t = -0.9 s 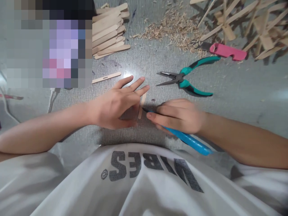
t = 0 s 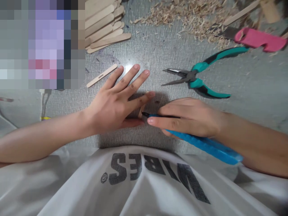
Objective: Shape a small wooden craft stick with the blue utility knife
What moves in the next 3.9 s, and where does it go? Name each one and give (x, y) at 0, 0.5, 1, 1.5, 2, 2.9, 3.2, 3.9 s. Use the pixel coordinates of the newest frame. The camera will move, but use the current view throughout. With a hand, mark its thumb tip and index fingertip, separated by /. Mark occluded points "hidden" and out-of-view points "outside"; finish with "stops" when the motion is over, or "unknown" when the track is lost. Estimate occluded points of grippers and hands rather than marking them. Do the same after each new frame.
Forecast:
blue utility knife: (194, 140) (199, 141) (200, 139) (209, 120) (204, 119) stops
left hand: (141, 117)/(152, 93) (140, 115)/(151, 92) (141, 117)/(151, 93) (140, 116)/(153, 90) (146, 126)/(151, 90) (147, 124)/(150, 90) (147, 125)/(152, 91) (149, 127)/(152, 92)
right hand: (161, 124)/(147, 122) (164, 125)/(147, 121) (163, 121)/(148, 119) (161, 110)/(151, 110) (158, 113)/(147, 111) (157, 113)/(146, 113) (157, 112)/(147, 112) (160, 112)/(148, 112)

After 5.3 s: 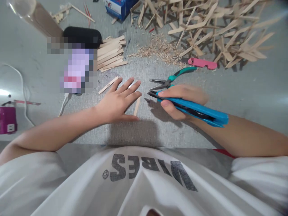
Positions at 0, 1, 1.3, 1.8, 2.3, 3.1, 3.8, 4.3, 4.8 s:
blue utility knife: (189, 108) (178, 108) (177, 109) (178, 109) (185, 104) (176, 106) (175, 108) (172, 109) (173, 112)
small wooden craft stick: (137, 106) (134, 103) (134, 105) (135, 108) (141, 103) (145, 99) (145, 98) (145, 101) (145, 101)
left hand: (137, 121)/(142, 97) (139, 116)/(135, 91) (139, 109)/(131, 106) (130, 104)/(132, 106) (136, 116)/(140, 104) (136, 120)/(144, 103) (135, 119)/(147, 105) (137, 123)/(143, 112) (138, 131)/(146, 103)
right hand: (159, 103)/(154, 98) (154, 107)/(150, 101) (154, 107)/(150, 101) (155, 106)/(151, 100) (161, 101)/(155, 94) (157, 99)/(151, 93) (149, 99)/(150, 99) (147, 101)/(146, 98) unknown

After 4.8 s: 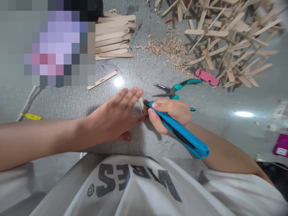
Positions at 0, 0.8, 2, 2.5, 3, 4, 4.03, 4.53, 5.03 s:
blue utility knife: (179, 130) (179, 134) (177, 130) (176, 132) (174, 133) (179, 139) (184, 142) (190, 127) (184, 126)
left hand: (129, 136)/(144, 109) (129, 136)/(145, 108) (129, 135)/(143, 108) (129, 134)/(144, 109) (129, 133)/(145, 109) (130, 136)/(150, 109) (130, 136)/(150, 110) (129, 136)/(155, 110) (129, 136)/(158, 111)

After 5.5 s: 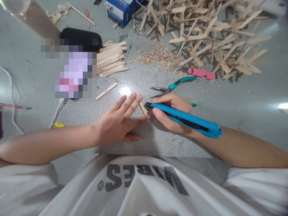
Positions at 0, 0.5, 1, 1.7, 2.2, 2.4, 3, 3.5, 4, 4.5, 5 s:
blue utility knife: (184, 119) (186, 116) (172, 139) (173, 127) (203, 120) (195, 119) (179, 124) (175, 127) (173, 128) (171, 131) (171, 134)
small wooden craft stick: (143, 108) (141, 106) (141, 106) (145, 122) (145, 118) (143, 109) stops
left hand: (137, 137)/(151, 113) outside (121, 200)/(123, 197) (137, 136)/(139, 131) (130, 137)/(146, 126) (129, 137)/(147, 116) (133, 140)/(150, 113) (133, 140)/(152, 112) (135, 138)/(149, 116) (134, 141)/(146, 114) (133, 141)/(147, 114)
right hand: (152, 110)/(154, 106) (152, 107)/(153, 104) (146, 125)/(140, 122) (148, 115)/(144, 110) (167, 106)/(163, 99) (157, 107)/(156, 106) (149, 113)/(149, 109) (148, 114)/(146, 110) (148, 114)/(143, 111) (147, 115)/(144, 114) (149, 116)/(145, 116)

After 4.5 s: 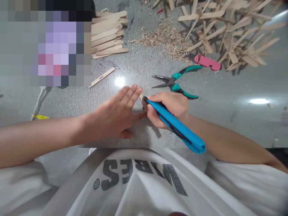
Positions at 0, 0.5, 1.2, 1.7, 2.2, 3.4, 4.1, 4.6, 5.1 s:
blue utility knife: (175, 124) (174, 127) (173, 128) (175, 129) (181, 128) (177, 126) (175, 126) (174, 128) (175, 129)
left hand: (130, 134)/(145, 105) (130, 134)/(146, 106) (130, 134)/(143, 106) (131, 135)/(148, 105) (131, 136)/(150, 107) (131, 135)/(146, 107) stops

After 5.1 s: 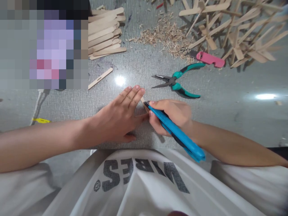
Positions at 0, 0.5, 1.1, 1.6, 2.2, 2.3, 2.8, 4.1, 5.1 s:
blue utility knife: (175, 131) (175, 131) (178, 134) (189, 133) (215, 133) (226, 133) (199, 124) (223, 103) (223, 98)
small wooden craft stick: (144, 102) (144, 103) (144, 103) (152, 94) (161, 90) (156, 86) (158, 85) (155, 92) (152, 91)
left hand: (131, 135)/(147, 108) (131, 135)/(146, 108) (131, 137)/(150, 111) (139, 119)/(133, 118) (151, 101)/(141, 112) (147, 100)/(136, 112) (148, 93)/(141, 104) (144, 100)/(138, 111) (143, 99)/(136, 110)
right hand: (150, 111)/(145, 112) (150, 112)/(146, 114) (152, 114)/(149, 113) (158, 110)/(159, 104) (174, 113)/(183, 105) (182, 111)/(186, 101) (165, 117)/(158, 102) (168, 104)/(166, 100) (172, 97)/(169, 96)

